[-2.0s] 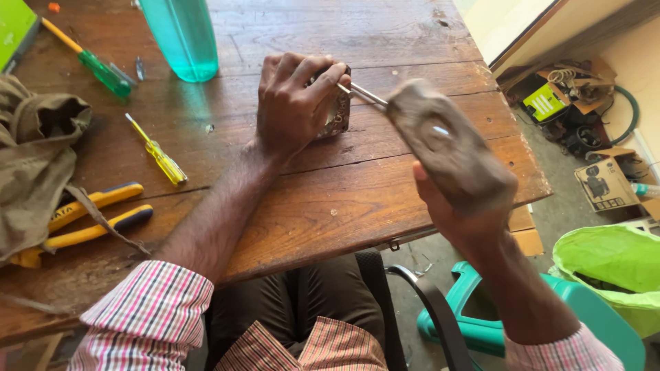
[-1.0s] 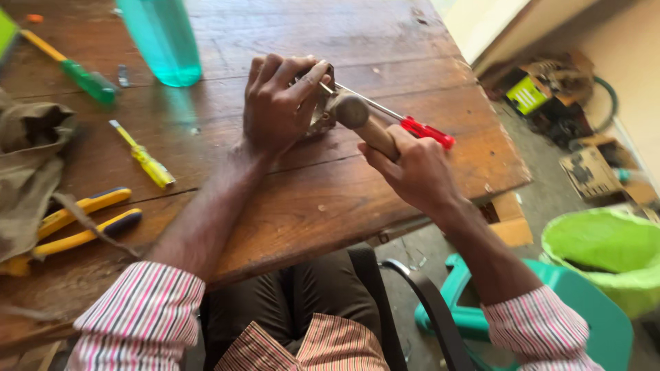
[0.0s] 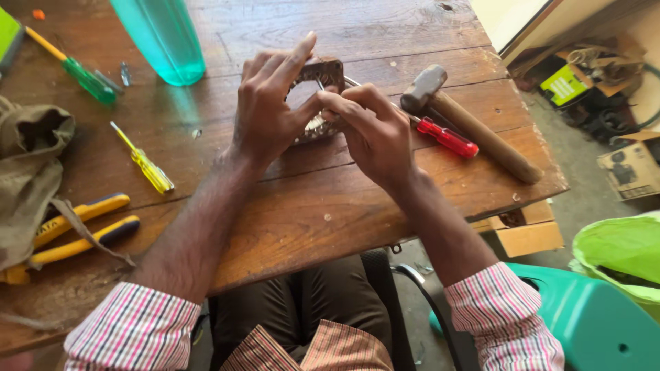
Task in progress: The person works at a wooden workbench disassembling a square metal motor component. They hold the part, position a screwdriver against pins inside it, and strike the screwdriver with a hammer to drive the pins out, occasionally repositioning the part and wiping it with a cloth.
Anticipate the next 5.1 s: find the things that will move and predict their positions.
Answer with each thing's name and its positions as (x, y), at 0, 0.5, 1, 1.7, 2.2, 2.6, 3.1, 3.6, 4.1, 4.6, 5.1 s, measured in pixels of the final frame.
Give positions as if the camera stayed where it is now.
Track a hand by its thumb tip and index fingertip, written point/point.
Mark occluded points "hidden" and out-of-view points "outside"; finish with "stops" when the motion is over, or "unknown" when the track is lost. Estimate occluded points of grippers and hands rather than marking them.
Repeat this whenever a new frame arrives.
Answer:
wooden-handled hammer: (464, 122) (464, 122) (464, 122) (464, 122) (464, 122) (468, 116) (469, 134) (426, 138) (435, 130) (493, 112) (464, 154)
square metal motor stator: (309, 100) (301, 98) (310, 103) (316, 99) (323, 100) stops
thin steel pin punch: (322, 90) (359, 81) (349, 94) (343, 91) (351, 99) (353, 93) (354, 90) (343, 84) stops
left hand: (331, 92)/(309, 34) (316, 90)/(293, 37) (332, 102)/(316, 55) (343, 93)/(328, 55) (344, 82)/(340, 73) (339, 77)/(338, 73) (342, 74)/(338, 75) (336, 72)/(334, 69) (331, 72)/(335, 66) (330, 74)/(334, 69) (333, 76)/(342, 67)
right hand: (333, 119)/(334, 95) (381, 103)/(382, 91) (362, 106)/(364, 97) (350, 103)/(353, 91) (434, 89)/(436, 80) (462, 123)/(486, 124) (453, 146)/(474, 152) (426, 143)/(438, 138) (428, 145)/(442, 130) (454, 134)/(468, 129) (416, 146)/(413, 129)

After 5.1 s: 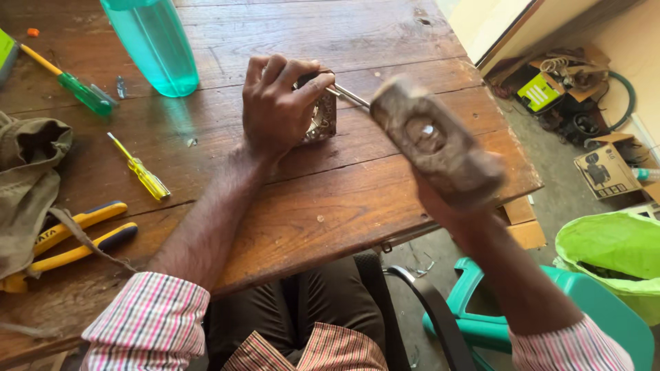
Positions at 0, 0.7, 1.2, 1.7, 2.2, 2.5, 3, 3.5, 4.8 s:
wooden-handled hammer: (443, 155) (427, 134) (416, 158) (417, 142) (415, 155) (470, 135) (432, 113) (440, 127) (440, 127)
square metal motor stator: (311, 108) (300, 101) (305, 105) (311, 110) (315, 109) (316, 107) (312, 105) (311, 108) (301, 111)
thin steel pin punch: (332, 92) (319, 100) (310, 105) (324, 99) (337, 92) (338, 92) (336, 93) (334, 94) (327, 123)
left hand: (321, 86)/(330, 78) (320, 75)/(321, 57) (340, 97)/(328, 49) (332, 94)/(333, 86) (334, 85)/(334, 79) (329, 86)/(332, 80) (333, 85)/(335, 60) (345, 92)/(337, 34) unknown
right hand: (401, 149)/(397, 133) (415, 157)/(424, 158) (408, 175)/(421, 185) (402, 168)/(422, 188) (391, 162)/(410, 157) (412, 149)/(422, 153) (425, 133)/(449, 134) (371, 120)/(393, 73) (311, 110)/(307, 98)

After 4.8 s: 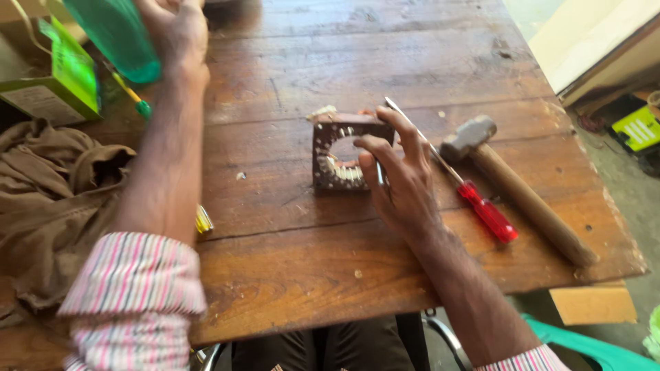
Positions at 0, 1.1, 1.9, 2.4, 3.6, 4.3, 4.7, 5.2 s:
square metal motor stator: (352, 155) (351, 153) (357, 153) (359, 152) (358, 147) (351, 148) (363, 149) (363, 148)
thin steel pin punch: (378, 170) (379, 170) (392, 160) (410, 161) (387, 152) (372, 140) (382, 139) (384, 134)
right hand: (362, 155)/(360, 141) (364, 155)/(361, 141) (381, 162)/(392, 157) (402, 160)/(418, 159) (380, 151)/(392, 149) (365, 140)/(372, 135) (467, 157)/(482, 139) (502, 200)/(504, 203)

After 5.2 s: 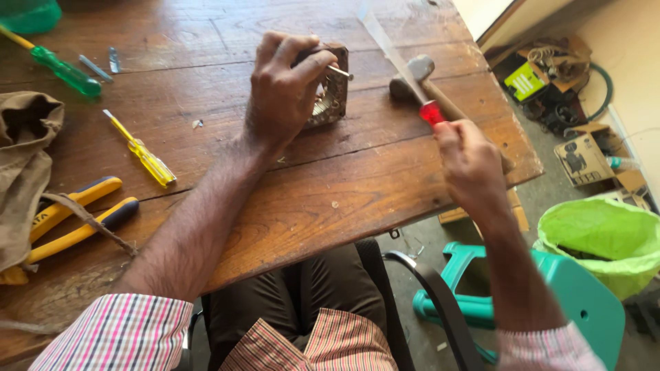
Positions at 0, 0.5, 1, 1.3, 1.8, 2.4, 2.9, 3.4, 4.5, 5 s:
thin steel pin punch: (338, 72) (347, 70) (354, 70) (352, 70) (336, 62) (332, 65) (341, 73) (340, 70) (341, 71) (336, 70)
long red-handled screwdriver: (418, 93) (502, 126) (476, 156) (470, 187) (444, 132) (432, 104) (428, 126) (529, 197) (343, 68) (375, 125)
left hand: (330, 64)/(331, 55) (333, 65)/(336, 56) (332, 65)/(336, 56) (333, 61)/(336, 53) (331, 60)/(331, 47) (317, 63)/(324, 50) (323, 71)/(330, 57) (323, 54)/(328, 46) (334, 62)/(332, 43) (327, 64)/(327, 45)
right hand: (442, 125)/(441, 131) (441, 108)/(480, 97) (427, 94)/(466, 88) (443, 95)/(496, 91) (416, 80)/(451, 70) (358, 82)/(367, 66) (377, 78)/(414, 68) (430, 96)/(467, 93) (373, 130)/(383, 116) (377, 127)/(382, 124)

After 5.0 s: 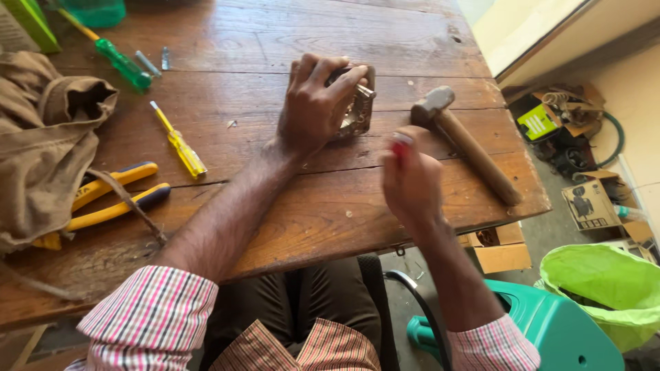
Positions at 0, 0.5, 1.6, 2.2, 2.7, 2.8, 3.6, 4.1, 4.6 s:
wooden-handled hammer: (464, 144) (464, 144) (464, 144) (464, 144) (463, 137) (465, 140) (432, 147) (464, 151) (465, 144)
thin steel pin punch: (365, 91) (366, 91) (355, 76) (356, 80) (362, 91) (363, 94) (367, 95) (360, 81) hidden
long red-handled screwdriver: (400, 144) (412, 159) (371, 91) (391, 89) (389, 107) stops
left hand: (358, 84)/(360, 67) (357, 82)/(363, 61) (348, 75)/(352, 54) (350, 77)/(353, 58) (366, 91)/(363, 57) (368, 95)/(368, 65) (369, 88)/(370, 78) (355, 81)/(360, 72) (344, 75)/(349, 69)
right hand: (397, 148)/(402, 145) (403, 151)/(414, 144) (386, 151)/(396, 142) (393, 141)/(401, 132) (449, 127)/(464, 120) (449, 138)/(469, 131) (409, 155)/(426, 143) (423, 151)/(438, 144) (424, 153)/(439, 112)

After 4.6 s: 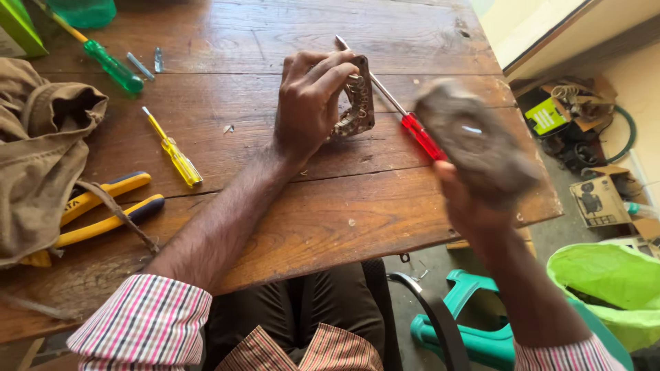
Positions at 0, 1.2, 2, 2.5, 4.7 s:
wooden-handled hammer: (477, 153) (498, 183) stops
square metal motor stator: (345, 98) (336, 132) stops
brown cloth with strap: (41, 155) outside outside (219, 221) (324, 260)
left hand: (346, 74)/(351, 68) outside outside outside/(192, 318) unknown
right hand: (433, 161)/(448, 116) (327, 267)/(313, 228) outside (173, 267)/(189, 204) (388, 258)/(336, 217)

